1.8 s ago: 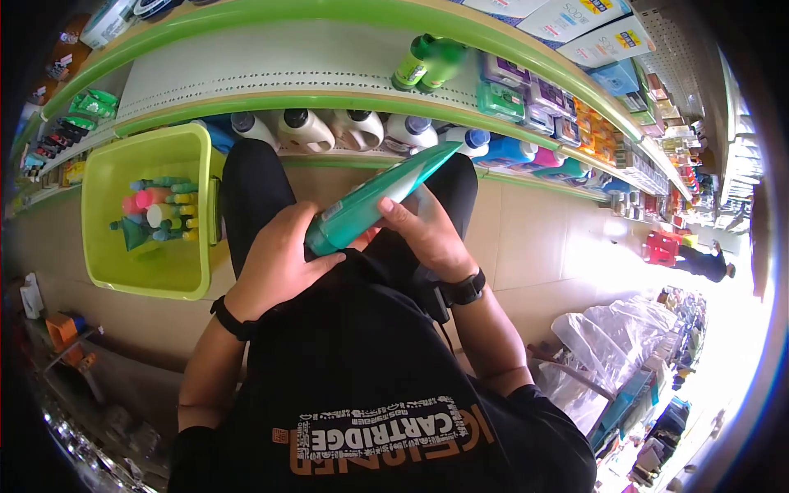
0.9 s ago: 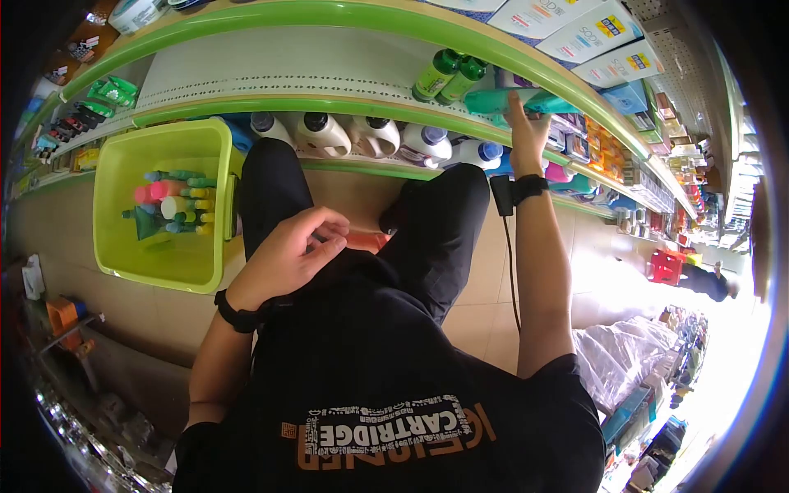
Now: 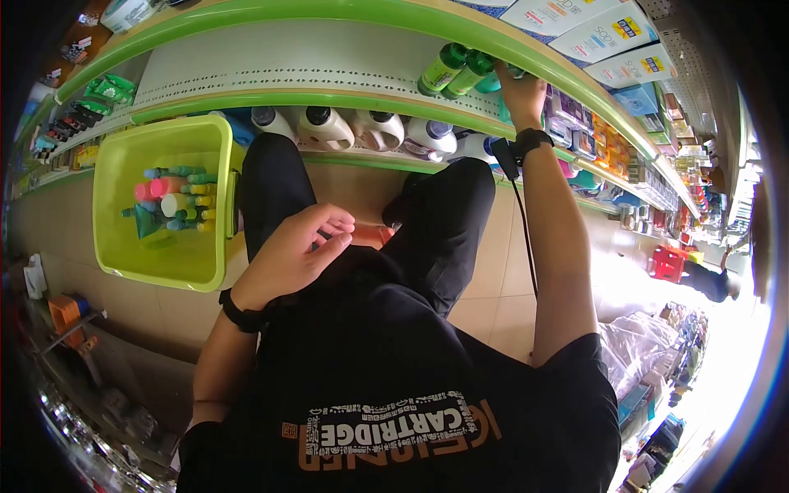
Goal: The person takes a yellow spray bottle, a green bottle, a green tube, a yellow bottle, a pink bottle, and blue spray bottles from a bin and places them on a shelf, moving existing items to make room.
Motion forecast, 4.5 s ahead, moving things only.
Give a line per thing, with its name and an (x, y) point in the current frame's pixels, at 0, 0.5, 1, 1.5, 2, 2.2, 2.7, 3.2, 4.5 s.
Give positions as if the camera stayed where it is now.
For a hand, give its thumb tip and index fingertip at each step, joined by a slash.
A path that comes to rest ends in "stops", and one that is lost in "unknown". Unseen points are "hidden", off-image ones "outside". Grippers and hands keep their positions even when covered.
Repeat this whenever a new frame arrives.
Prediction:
teal Rejoice tube: (147, 221) (147, 221) (148, 219) (148, 218) (141, 237) (127, 245) (322, 219) (395, 177) (383, 183)
left hand: (349, 237)/(351, 225) (343, 246)/(342, 229) (170, 180)/(162, 167) (146, 228)/(138, 231) (123, 248)/(123, 254) (101, 260)/(106, 264) (263, 191)/(269, 211) (381, 271)/(380, 229) (369, 273)/(373, 233)
right hand: (497, 60)/(515, 51) (507, 65)/(531, 59) (463, 165)/(456, 161) (468, 154)/(461, 150) (464, 153)/(458, 149) (458, 148)/(453, 143) (355, 251)/(343, 192) (398, 192)/(402, 174) (401, 212)/(398, 179)

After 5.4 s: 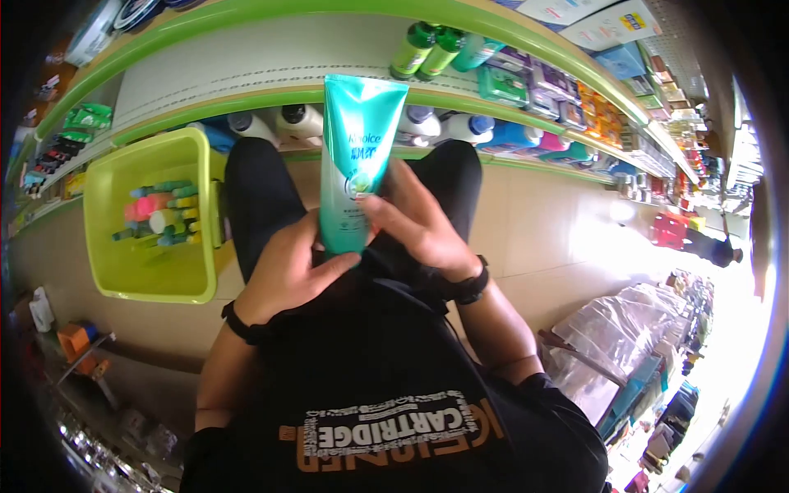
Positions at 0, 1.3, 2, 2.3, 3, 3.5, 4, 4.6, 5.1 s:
teal Rejoice tube: (355, 160) (507, 77) (487, 66) (492, 64) (486, 72) stops
left hand: (358, 259)/(344, 221) (339, 260)/(339, 238) (338, 260)/(337, 240) (336, 267)/(335, 244) (383, 108)/(377, 70) (431, 70)/(427, 49) (433, 69)/(428, 56) (398, 42)/(402, 35) (403, 42)/(400, 33)
right hand: (366, 204)/(364, 173) (485, 71)/(510, 75) (468, 73)/(504, 67) (461, 74)/(499, 68) (451, 152)/(449, 148) (454, 146)/(456, 143) (449, 139)/(451, 135) (454, 139)/(455, 137) (421, 78)/(433, 81)

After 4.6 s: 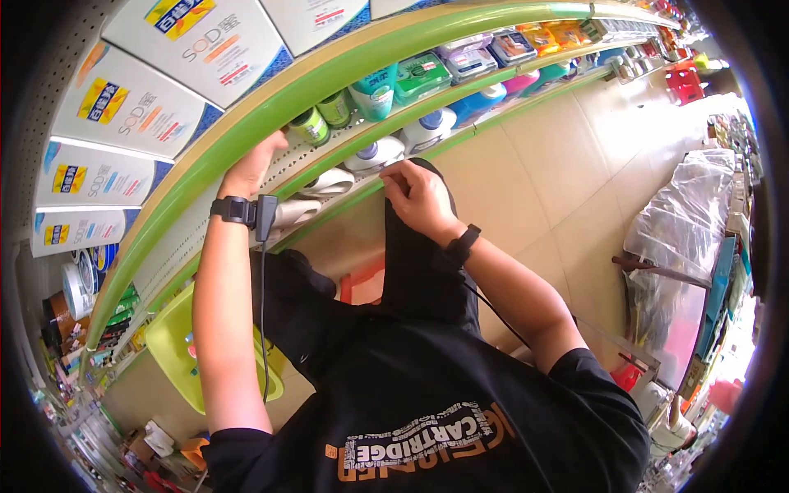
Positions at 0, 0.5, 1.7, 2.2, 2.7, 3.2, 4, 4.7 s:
yellow bottle with white cap: hidden hidden hidden hidden (218, 349) (218, 349) (214, 367) (196, 402)
left hand: (280, 127)/(283, 112) (298, 107)/(293, 96) (300, 108)/(297, 98) (244, 177)/(258, 163) (269, 329)/(271, 318) (206, 363)/(199, 360) (217, 362)/(218, 369) (179, 419)/(174, 397)
right hand: (387, 182)/(389, 178) (317, 150)/(332, 141) (322, 139)/(332, 136) (367, 205)/(377, 202) (374, 198)/(379, 201) (367, 200)/(375, 204) (367, 201)/(376, 203) (293, 303)/(280, 280)

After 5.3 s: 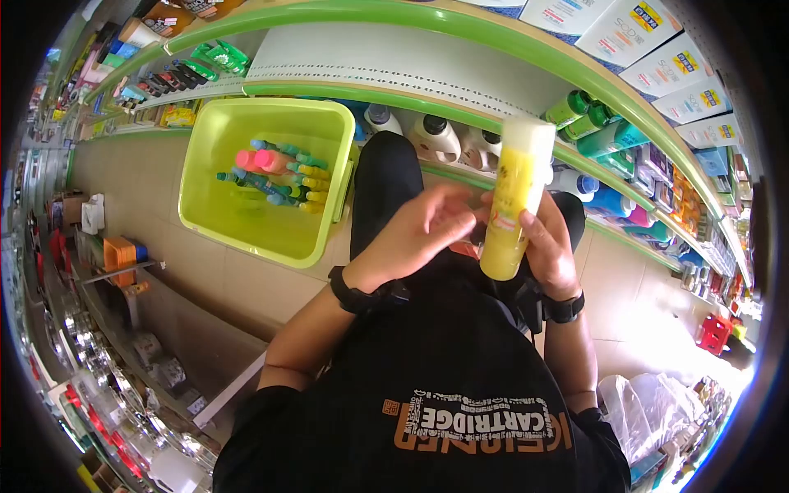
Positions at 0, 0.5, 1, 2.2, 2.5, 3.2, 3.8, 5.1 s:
yellow bottle with white cap: (515, 200) (508, 198) (518, 200) (483, 195) (478, 193) (496, 192) stops
green glass bottle with white label: (234, 179) (234, 179) (234, 179) (234, 179) (232, 179) (236, 178) hidden (183, 179)
left hand: (467, 220)/(471, 199) (483, 259)/(488, 230) (499, 272)/(491, 232) (235, 173)/(231, 174) (236, 174)/(229, 173) (241, 180)/(236, 174) (245, 181)/(238, 175) (164, 183)/(165, 185)
right hand: (525, 211)/(503, 182) (523, 209)/(495, 183) (528, 211)/(499, 176) (496, 199)/(485, 178) (491, 196)/(481, 178) (507, 195)/(497, 180) (504, 198)/(495, 180) (499, 204)/(491, 180)

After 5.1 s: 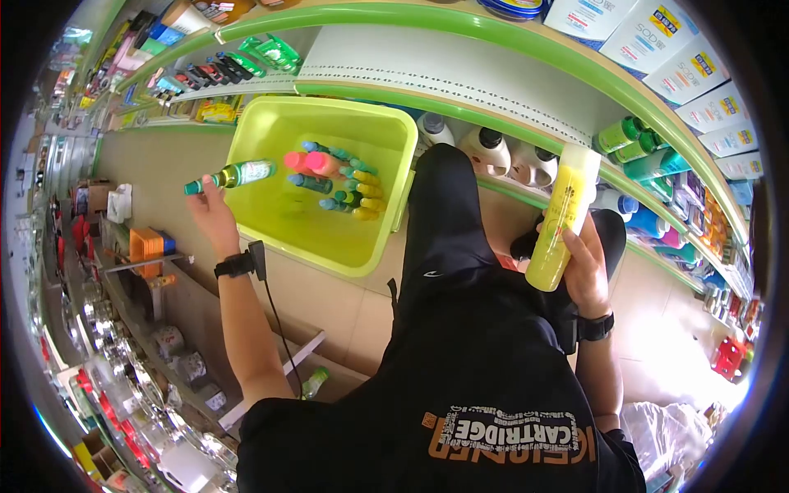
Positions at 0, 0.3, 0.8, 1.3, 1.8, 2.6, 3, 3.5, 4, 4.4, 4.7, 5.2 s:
yellow bottle with white cap: (563, 218) (551, 238) (589, 270) (578, 259) (608, 246) (629, 251) stops
green glass bottle with white label: (234, 176) (396, 198) (525, 222) (516, 212) (505, 215) (566, 107) (590, 107) (591, 110) (595, 106) hidden hidden hidden
left hand: (210, 179)/(210, 181) (337, 163)/(341, 155) (496, 156)/(502, 165) (518, 202)/(514, 184) (524, 223)/(513, 190) (586, 90)/(573, 83) (603, 98)/(599, 86) (599, 108)/(593, 101) (607, 115)/(606, 113) (610, 105)/(612, 109) (615, 99)/(616, 103) (626, 93)/(622, 88)
right hand: (569, 227)/(559, 203) (552, 259)/(534, 225) (597, 279)/(572, 250) (585, 270)/(561, 239) (614, 244)/(599, 230) (641, 249)/(622, 234) stops

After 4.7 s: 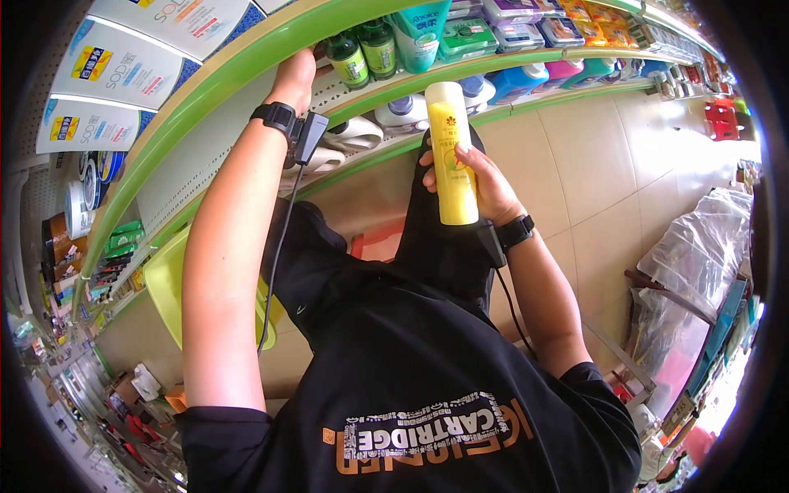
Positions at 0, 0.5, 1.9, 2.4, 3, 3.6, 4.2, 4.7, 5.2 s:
yellow bottle with white cap: (452, 154) (452, 154) (449, 155) (452, 157) (442, 159) (360, 189) (273, 194) (260, 103) (281, 92)
left hand: (314, 31)/(327, 28) (305, 19)/(309, 14) (310, 57)/(302, 46) (312, 66)/(302, 50) (408, 302)/(395, 299) (368, 260)/(361, 243) (293, 218)/(284, 189) (269, 106)/(248, 91) (295, 103)/(276, 84)
right hand: (461, 145)/(435, 145) (461, 144)/(434, 145) (458, 146)/(432, 149) (459, 149)/(435, 150) (447, 149)/(423, 156) (358, 179)/(344, 179) (396, 166)/(387, 160) (455, 143)/(446, 140) (460, 139)/(450, 136)

